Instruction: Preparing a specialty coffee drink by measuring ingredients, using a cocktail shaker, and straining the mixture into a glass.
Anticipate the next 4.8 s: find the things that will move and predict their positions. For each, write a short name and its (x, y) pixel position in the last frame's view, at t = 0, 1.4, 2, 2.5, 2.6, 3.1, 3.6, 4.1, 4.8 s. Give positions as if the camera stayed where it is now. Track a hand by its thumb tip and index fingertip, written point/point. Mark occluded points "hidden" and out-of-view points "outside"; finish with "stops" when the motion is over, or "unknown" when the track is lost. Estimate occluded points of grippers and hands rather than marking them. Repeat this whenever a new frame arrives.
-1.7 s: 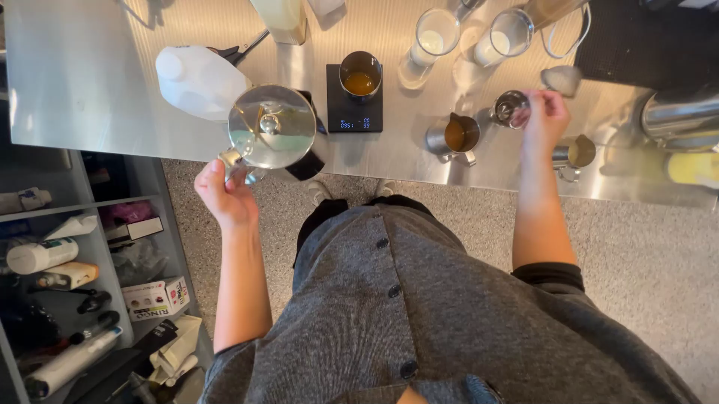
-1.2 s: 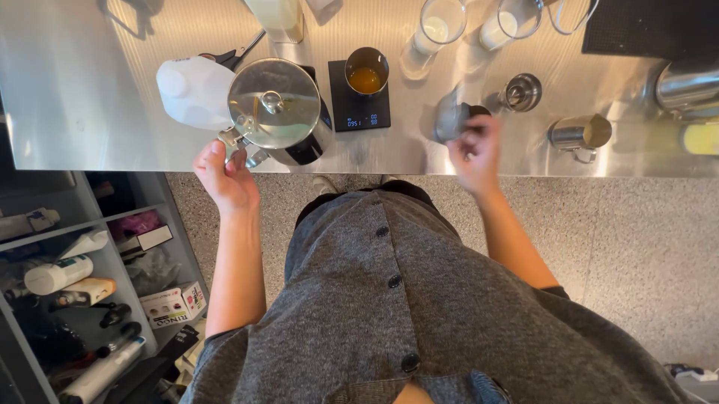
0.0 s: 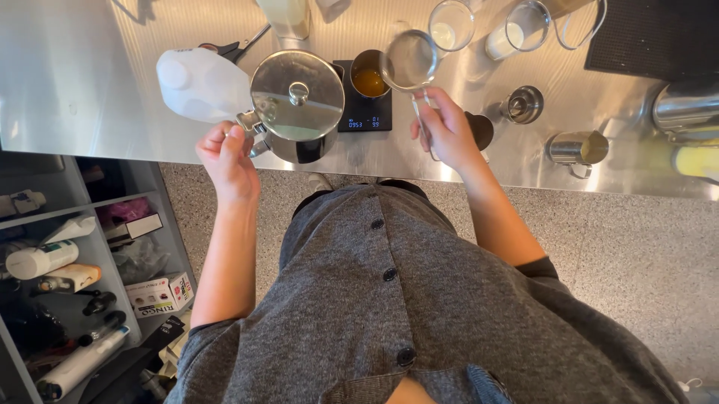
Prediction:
steel lidded pot of spiced tea: (297, 103) (341, 65) (341, 60) (341, 57) (341, 57) (340, 59) (340, 60) (331, 62) (289, 106)
small mesh strainer: (410, 61) (381, 55) (375, 59) (376, 59) (376, 59) (376, 60) (376, 60) (377, 62) (372, 67)
left hand: (237, 130)/(233, 154) (282, 79)/(261, 109) (282, 78)/(261, 109) (282, 78)/(263, 110) (281, 78)/(263, 109) (281, 80)/(264, 111) (282, 79)/(257, 111) (264, 87)/(267, 111) (244, 137)/(247, 160)
right hand: (423, 103)/(417, 102) (408, 102)/(390, 89) (402, 105)/(386, 93) (404, 103)/(387, 92) (404, 103)/(386, 91) (403, 104)/(386, 93) stops

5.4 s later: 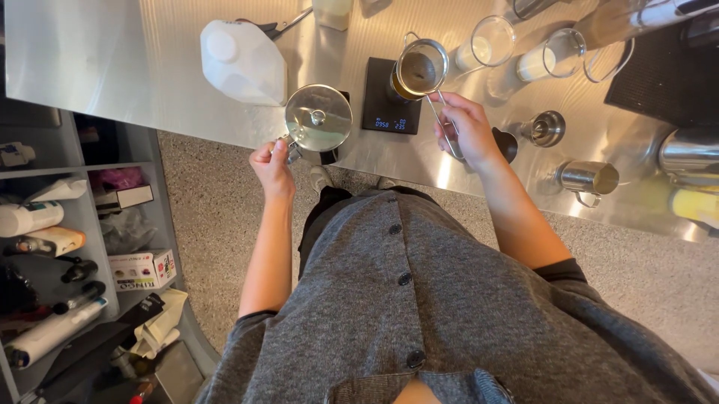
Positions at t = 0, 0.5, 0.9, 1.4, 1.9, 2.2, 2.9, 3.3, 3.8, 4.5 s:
steel lidded pot of spiced tea: (319, 121) (315, 130) (314, 132) (306, 136) (311, 141) (311, 139) (305, 138) (305, 138) (312, 129) (330, 128)
small mesh strainer: (421, 67) (418, 69) (377, 85) (302, 129) (306, 127) (307, 129) (310, 121) (325, 99) (411, 62) (603, 132)
left hand: (282, 142)/(276, 166) (281, 155)/(277, 170) (282, 158)/(285, 165) (278, 155)/(269, 139) (283, 163)/(265, 145) (268, 165)/(259, 153) (216, 181)/(229, 175) (222, 181)/(227, 177) (277, 157)/(269, 144) (379, 152)/(375, 142)
right hand: (446, 110)/(429, 97) (443, 113)/(427, 100) (408, 129)/(391, 114) (346, 160)/(328, 140) (346, 159)/(334, 134) (348, 164)/(338, 139) (356, 155)/(343, 133) (373, 134)/(355, 133) (443, 118)/(421, 113) (582, 174)/(563, 164)

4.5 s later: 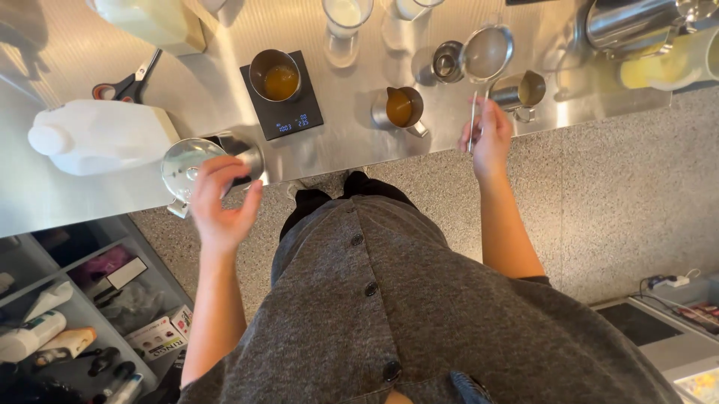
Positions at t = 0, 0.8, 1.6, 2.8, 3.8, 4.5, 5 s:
steel lidded pot of spiced tea: (210, 167) (210, 167) (203, 174) (80, 239) (9, 45) stops
small mesh strainer: (486, 54) (410, 101) (404, 113) stops
left hand: (254, 177)/(242, 171) (145, 245)/(157, 226) (189, 211)/(200, 215) (113, 275)/(132, 286) outside outside outside/(11, 216)
right hand: (489, 103)/(469, 99) (451, 110)/(442, 126) (446, 116)/(436, 106) (224, 205)/(223, 199) (9, 207)/(12, 206) (38, 228)/(40, 224) (77, 242)/(77, 240)

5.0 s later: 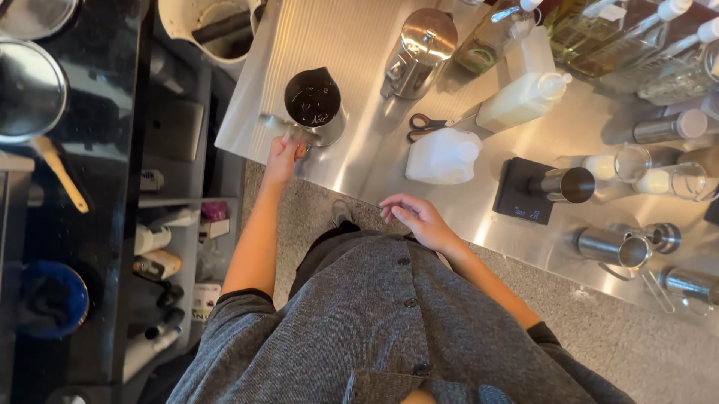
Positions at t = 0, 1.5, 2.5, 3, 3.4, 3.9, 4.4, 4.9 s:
steel lidded pot of dark brew: (315, 104) (524, 254) (563, 207) (592, 202) (607, 204) (607, 201) (603, 201) (599, 199)
left hand: (298, 138)/(298, 154) (435, 295)/(425, 299) (507, 215)/(486, 230) (555, 185)/(520, 200) (592, 185)/(548, 193) (609, 178)/(563, 180) (603, 178)/(553, 179) (601, 174)/(550, 177)
right hand: (394, 210)/(383, 207) (584, 251)/(539, 214) (544, 248)/(551, 237) stops

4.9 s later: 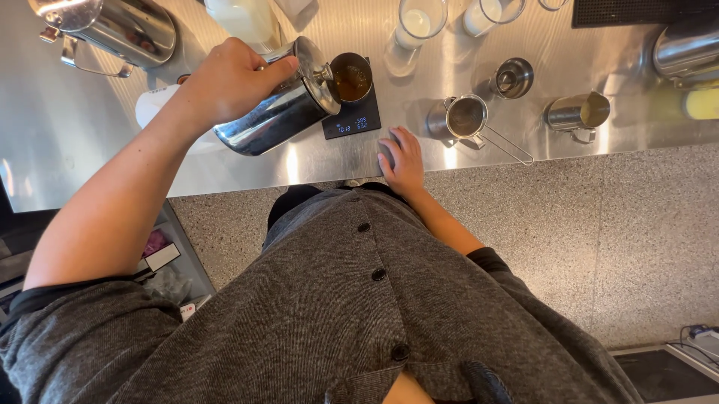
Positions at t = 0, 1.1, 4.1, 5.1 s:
steel lidded pot of dark brew: (282, 102) (292, 84) (301, 130) (301, 130)
steel cocktail shaker cup: (351, 77) (351, 77) (399, 66) (453, 78)
left hand: (292, 65)/(252, 95) (254, 67)/(245, 118) (411, 89)/(352, 36) (453, 112)/(428, 29)
right hand: (380, 155)/(382, 141) (381, 155)/(384, 141) outside (504, 46)/(513, 47)

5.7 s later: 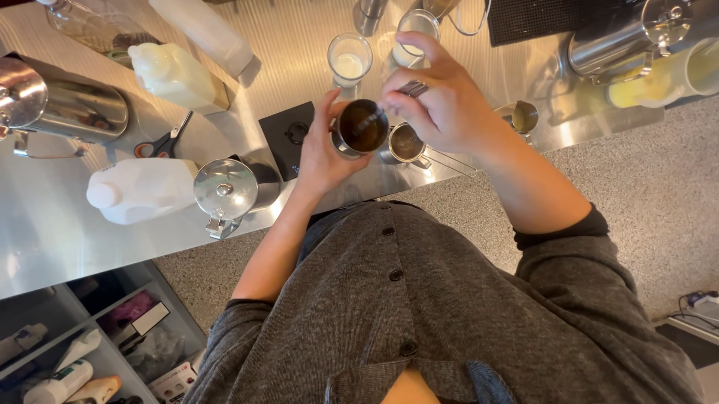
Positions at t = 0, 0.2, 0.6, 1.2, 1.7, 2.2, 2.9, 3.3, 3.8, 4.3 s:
steel cocktail shaker cup: (361, 128) (362, 128) (362, 128) (361, 127) (361, 124) (360, 119) (356, 122) (363, 118) (359, 125) (360, 180)
long twisted bar spoon: (390, 103) (395, 105) (397, 105) (390, 103) (389, 100) (395, 99) (467, 93) (489, 89) hidden hidden
left hand: (371, 154)/(335, 89) (372, 154)/(340, 89) (371, 154)/(341, 90) (369, 151)/(341, 87) (369, 146)/(344, 83) (368, 145)/(344, 77) (362, 145)/(335, 86) (374, 141)/(340, 82) (378, 144)/(330, 99) (383, 190)/(330, 161)
right hand: (385, 102)/(393, 105) (389, 101)/(397, 106) (392, 99)/(398, 108) (387, 102)/(392, 104) (383, 103)/(389, 103) (391, 99)/(396, 100) (516, 67)/(491, 89) (566, 55)/(537, 72) outside unknown

